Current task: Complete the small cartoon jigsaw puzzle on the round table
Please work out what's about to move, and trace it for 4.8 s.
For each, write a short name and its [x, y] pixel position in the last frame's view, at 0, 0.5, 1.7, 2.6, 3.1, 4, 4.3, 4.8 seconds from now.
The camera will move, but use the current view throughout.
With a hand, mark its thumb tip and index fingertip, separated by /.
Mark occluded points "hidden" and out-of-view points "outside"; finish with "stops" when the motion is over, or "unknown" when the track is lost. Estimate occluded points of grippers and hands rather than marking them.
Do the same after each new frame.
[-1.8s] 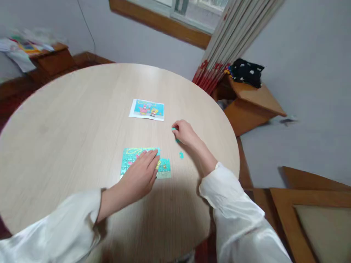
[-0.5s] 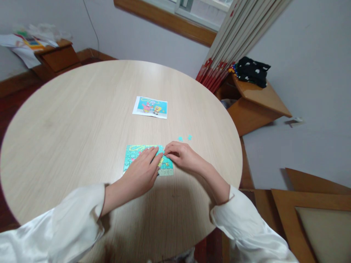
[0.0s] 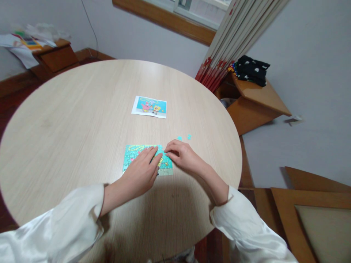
turquoise puzzle piece: [180, 138] hidden [173, 150] [165, 147] [170, 140] [170, 154] [190, 138] [193, 138]
right hand: [166, 152]/[163, 156] [179, 148]/[170, 152] [173, 149]/[172, 150] [163, 147]/[163, 148] [170, 139]/[164, 138] [170, 153]/[169, 155] [189, 137]/[190, 137] [195, 134]/[194, 135]

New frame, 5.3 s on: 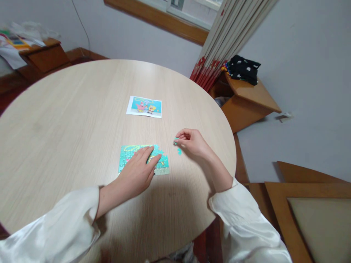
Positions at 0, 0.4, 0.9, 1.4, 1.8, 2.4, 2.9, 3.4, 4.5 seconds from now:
turquoise puzzle piece: [175, 142] [165, 150] [165, 151] [165, 151] [165, 152] [163, 151] [164, 147] [162, 139] [162, 145]
right hand: [173, 141]/[175, 140] [163, 151]/[164, 152] [165, 152]/[165, 151] [166, 153]/[164, 150] [165, 154]/[163, 152] [164, 151]/[161, 153] [163, 145]/[163, 146] [163, 140]/[163, 140] [163, 142]/[156, 145]

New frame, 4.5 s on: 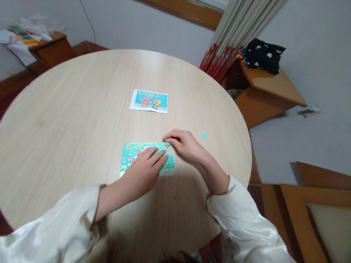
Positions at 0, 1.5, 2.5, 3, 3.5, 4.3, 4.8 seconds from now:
turquoise puzzle piece: [187, 149] [187, 149] [187, 149] [187, 149] [180, 146] [171, 146] [169, 151]
left hand: [153, 167]/[168, 160] [153, 167]/[167, 159] [156, 162]/[165, 152] [154, 162]/[165, 149] [153, 164]/[165, 154] stops
right hand: [168, 139]/[161, 143] [167, 143]/[168, 145] [205, 137]/[206, 136] [189, 149]/[189, 143] [182, 148]/[180, 147] [173, 146]/[172, 146] [172, 151]/[170, 151]

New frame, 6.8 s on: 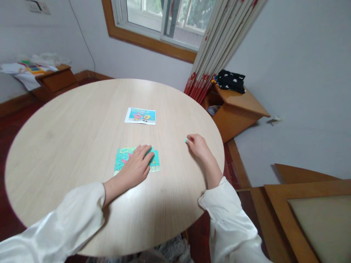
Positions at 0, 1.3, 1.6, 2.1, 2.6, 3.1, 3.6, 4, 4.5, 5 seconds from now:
turquoise puzzle piece: [186, 141] [157, 148] [157, 148] [157, 147] [157, 148] [158, 148] hidden hidden hidden hidden
left hand: [146, 162]/[153, 156] [146, 166]/[145, 153] [145, 166]/[145, 153] [145, 167]/[145, 153] [145, 167]/[145, 153] [145, 165]/[143, 152] [134, 169]/[128, 153] [122, 167]/[121, 149] [119, 198]/[120, 176] [119, 183]/[120, 163]
right hand: [187, 140]/[185, 138] [156, 148]/[156, 148] [157, 148]/[156, 148] [156, 149]/[156, 147] [158, 149]/[158, 148] [161, 144]/[158, 146] [149, 170]/[154, 152] [155, 168]/[157, 149] [156, 187]/[158, 166] [155, 180]/[158, 158]

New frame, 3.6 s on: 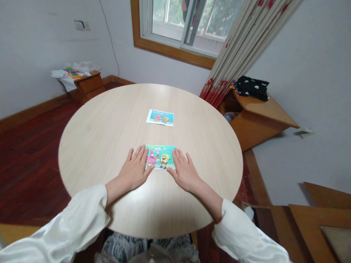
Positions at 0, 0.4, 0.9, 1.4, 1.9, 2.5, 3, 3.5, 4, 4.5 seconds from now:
cartoon jigsaw puzzle: [159, 157] [159, 157] [159, 157] [159, 157] [157, 157] [160, 153] [161, 152] [163, 148] stops
left hand: [153, 164]/[147, 149] [143, 161]/[143, 145] [140, 188]/[141, 169] [141, 175]/[142, 158] [153, 163]/[148, 149] [160, 161]/[154, 147] [157, 162]/[153, 146] [153, 169]/[151, 153] [149, 168]/[148, 156] [150, 169]/[148, 156]
right hand: [167, 167]/[171, 151] [172, 166]/[175, 149] [172, 184]/[174, 165] [171, 177]/[175, 157] [159, 162]/[168, 147] [161, 158]/[167, 145] [164, 157]/[170, 143] [168, 164]/[173, 150] [174, 170]/[180, 156] [174, 170]/[179, 157]

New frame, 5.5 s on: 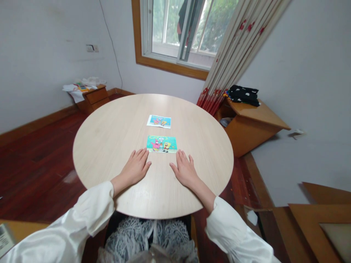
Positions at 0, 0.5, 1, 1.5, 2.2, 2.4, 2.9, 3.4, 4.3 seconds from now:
left hand: [150, 162]/[148, 152] [150, 160]/[148, 150] [150, 160]/[148, 150] [150, 160]/[148, 150] [151, 159]/[148, 148] [151, 158]/[148, 148] [152, 158]/[148, 148] [152, 158]/[148, 147] [152, 146]/[150, 145]
right hand: [171, 163]/[177, 152] [171, 162]/[177, 151] [171, 161]/[176, 151] [171, 161]/[176, 150] [171, 160]/[175, 149] [171, 158]/[175, 148] [171, 158]/[175, 148] [171, 158]/[175, 148] [168, 142]/[169, 140]

